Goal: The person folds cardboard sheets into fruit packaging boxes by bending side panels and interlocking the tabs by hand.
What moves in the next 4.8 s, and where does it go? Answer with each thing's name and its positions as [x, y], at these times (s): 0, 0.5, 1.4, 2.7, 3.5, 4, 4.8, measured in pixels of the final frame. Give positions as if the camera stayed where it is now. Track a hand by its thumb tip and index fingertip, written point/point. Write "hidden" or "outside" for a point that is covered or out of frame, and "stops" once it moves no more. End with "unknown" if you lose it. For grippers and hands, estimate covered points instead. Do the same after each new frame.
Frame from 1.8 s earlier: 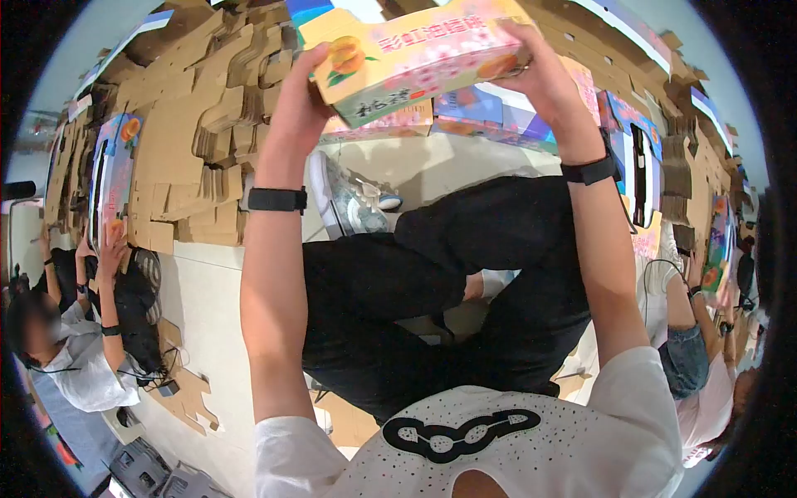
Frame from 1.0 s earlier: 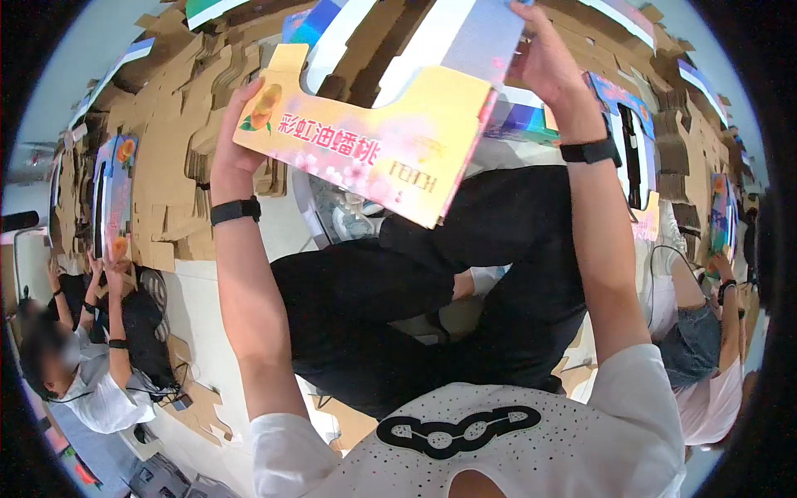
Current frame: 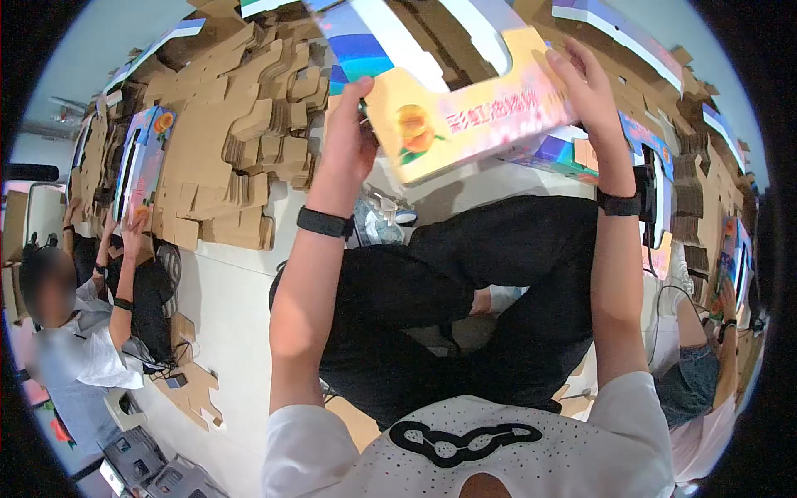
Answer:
colorful peach packaging box: [430, 68] [412, 84] [503, 89] [528, 89] [516, 86] stops
left hand: [367, 81]/[383, 85] [475, 151]/[471, 166] [438, 115]/[442, 52] outside/[589, 491] outside/[608, 487] outside outside
right hand: [551, 52]/[562, 38] [463, 136]/[464, 88] [547, 138]/[535, 72] [528, 147]/[520, 77] stops

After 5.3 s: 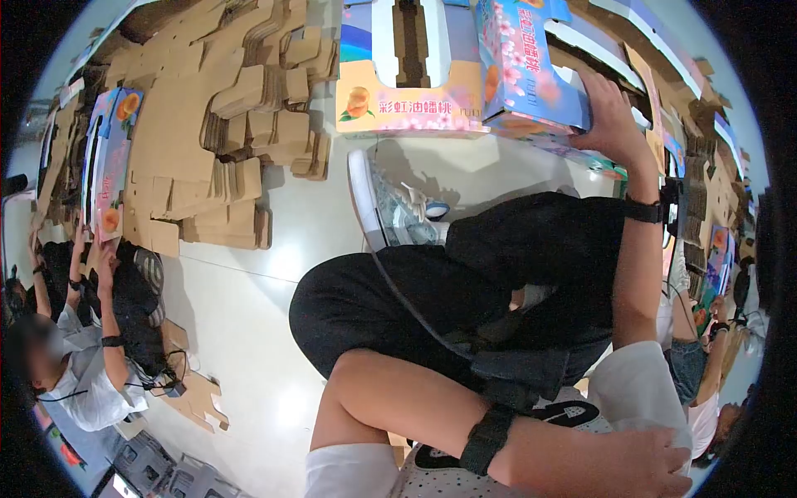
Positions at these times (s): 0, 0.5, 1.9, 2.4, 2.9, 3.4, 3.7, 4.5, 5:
colorful peach packaging box: [567, 68] [457, 73] [473, 51] [499, 75] [491, 62] [482, 67] [449, 54] [446, 62] [430, 45]
right hand: [579, 134]/[578, 69] [526, 129]/[496, 70] [575, 63]/[596, 61] [646, 60]/[619, 53] [604, 65]/[582, 58] [594, 82]/[571, 76] [582, 80]/[552, 74] [518, 86]/[497, 91] [506, 84]/[488, 88]

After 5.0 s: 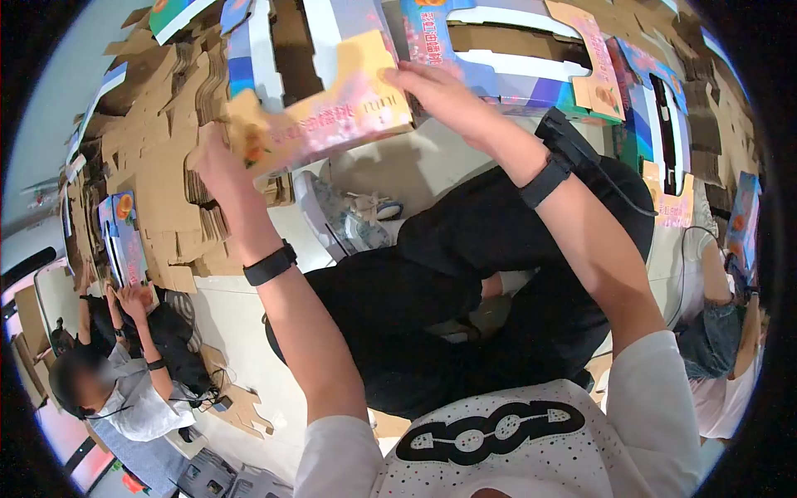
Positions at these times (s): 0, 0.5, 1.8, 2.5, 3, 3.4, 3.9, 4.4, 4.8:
left hand: [213, 126]/[219, 124] [232, 123]/[235, 125] [265, 116]/[248, 98] [312, 100]/[287, 83] [311, 97]/[297, 86] [324, 96]/[310, 85] [329, 97]/[317, 82] stops
right hand: [383, 74]/[391, 78] [374, 104]/[379, 74] [383, 94]/[409, 79] [329, 283]/[352, 239] [326, 245]/[321, 225] [349, 230]/[338, 214] [330, 265]/[338, 240] [317, 280]/[345, 264] [337, 265]/[343, 242]

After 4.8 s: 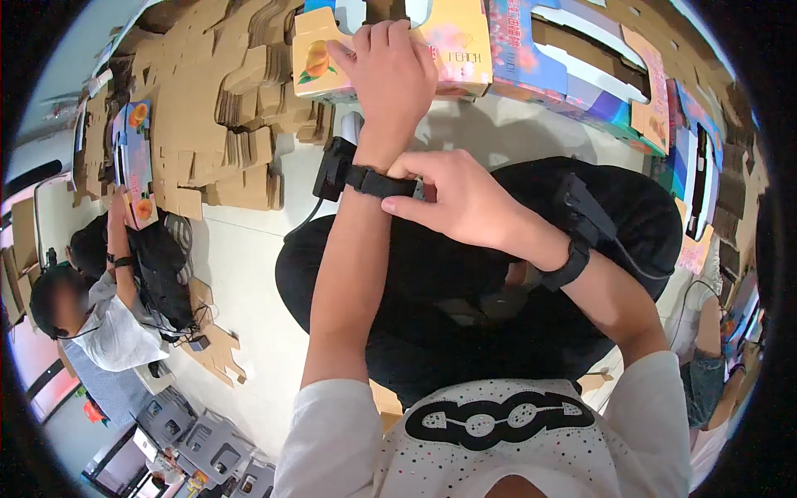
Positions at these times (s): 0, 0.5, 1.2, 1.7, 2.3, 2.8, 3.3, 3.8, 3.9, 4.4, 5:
left hand: [417, 44]/[405, 26] [420, 42]/[406, 31] [421, 38]/[411, 19] [416, 40]/[410, 18] [418, 42]/[415, 23] [430, 44]/[426, 23] [435, 50]/[430, 19] stops
right hand: [389, 204]/[398, 182] [393, 201]/[426, 214] [388, 196]/[407, 179] [391, 189]/[403, 206] [397, 196]/[416, 216] [388, 194]/[413, 205] [393, 205]/[434, 213] [386, 192]/[417, 194] [384, 191]/[418, 196] [388, 203]/[418, 215] [382, 190]/[404, 207]

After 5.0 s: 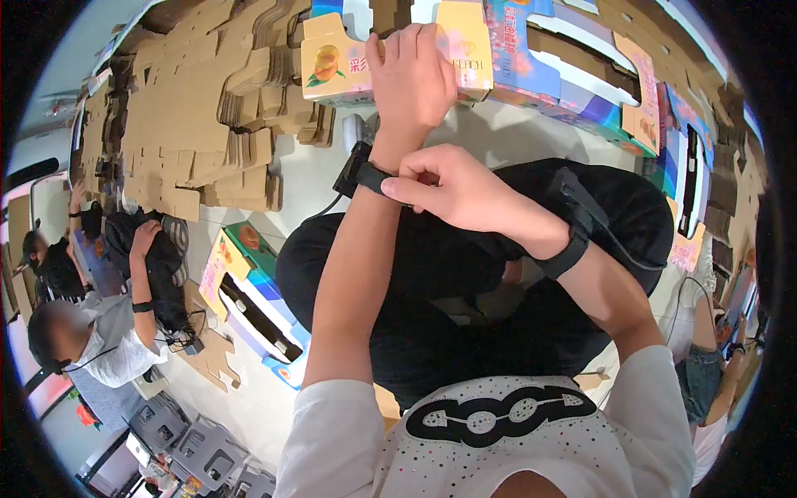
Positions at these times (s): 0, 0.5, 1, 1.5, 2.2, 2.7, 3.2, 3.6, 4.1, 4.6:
colorful peach packaging box: [395, 19] [392, 19] [392, 19] [400, 24] [413, 16] [420, 19] [490, 21] [516, 49] [556, 49] [586, 47]
left hand: [440, 56]/[432, 28] [440, 54]/[429, 25] [399, 37]/[361, 16] [319, 43]/[318, 54] [347, 39]/[334, 54] [319, 28]/[331, 31] [428, 17]/[446, 27] [585, 156]/[575, 149] [551, 123]/[537, 119] [381, 89]/[366, 67]
right hand: [387, 185]/[407, 202] [394, 197]/[413, 199] [412, 155]/[424, 147] [464, 73]/[474, 49] [478, 63]/[499, 45] [509, 39]/[500, 44] [620, 10]/[607, 15] [538, 54]/[566, 6] [607, 91]/[588, 21] [571, 95]/[572, 31]

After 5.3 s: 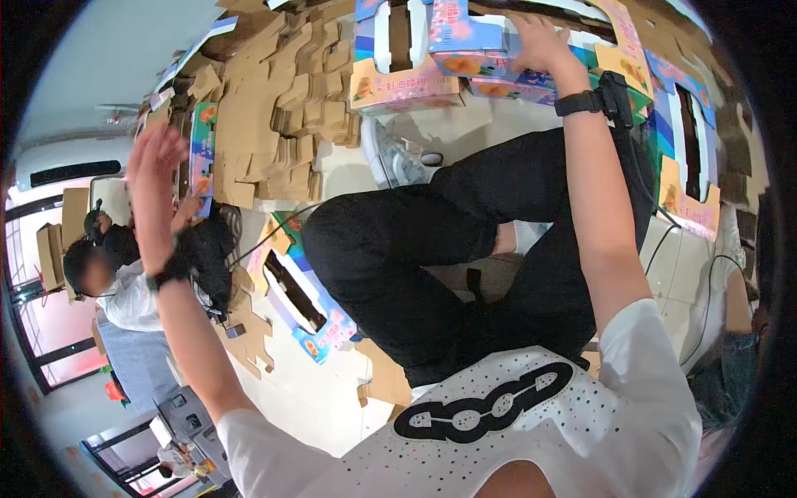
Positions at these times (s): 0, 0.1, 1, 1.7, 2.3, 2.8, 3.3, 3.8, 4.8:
colorful peach packaging box: [538, 44] [537, 36] [536, 32] [549, 30] [555, 28] [551, 25] [547, 19] stops
colorful peach packaging box: [296, 289] [296, 289] [289, 279] [237, 227] [398, 14] [397, 28] [387, 27] [376, 16] [348, 13]
left hand: [156, 133]/[165, 124] [198, 110]/[202, 105] [344, 332]/[306, 300] [272, 318]/[231, 261] [397, 80]/[404, 31] [315, 69]/[323, 78] [347, 68]/[330, 81] [396, 41]/[389, 42] [338, 50]/[320, 65]
right hand: [524, 67]/[511, 16] [524, 68]/[510, 15] [515, 69]/[508, 17] [561, 65]/[531, 10] [540, 62]/[533, 15] [500, 50]/outside [422, 89]/[401, 54] [410, 48]/[406, 39] outside

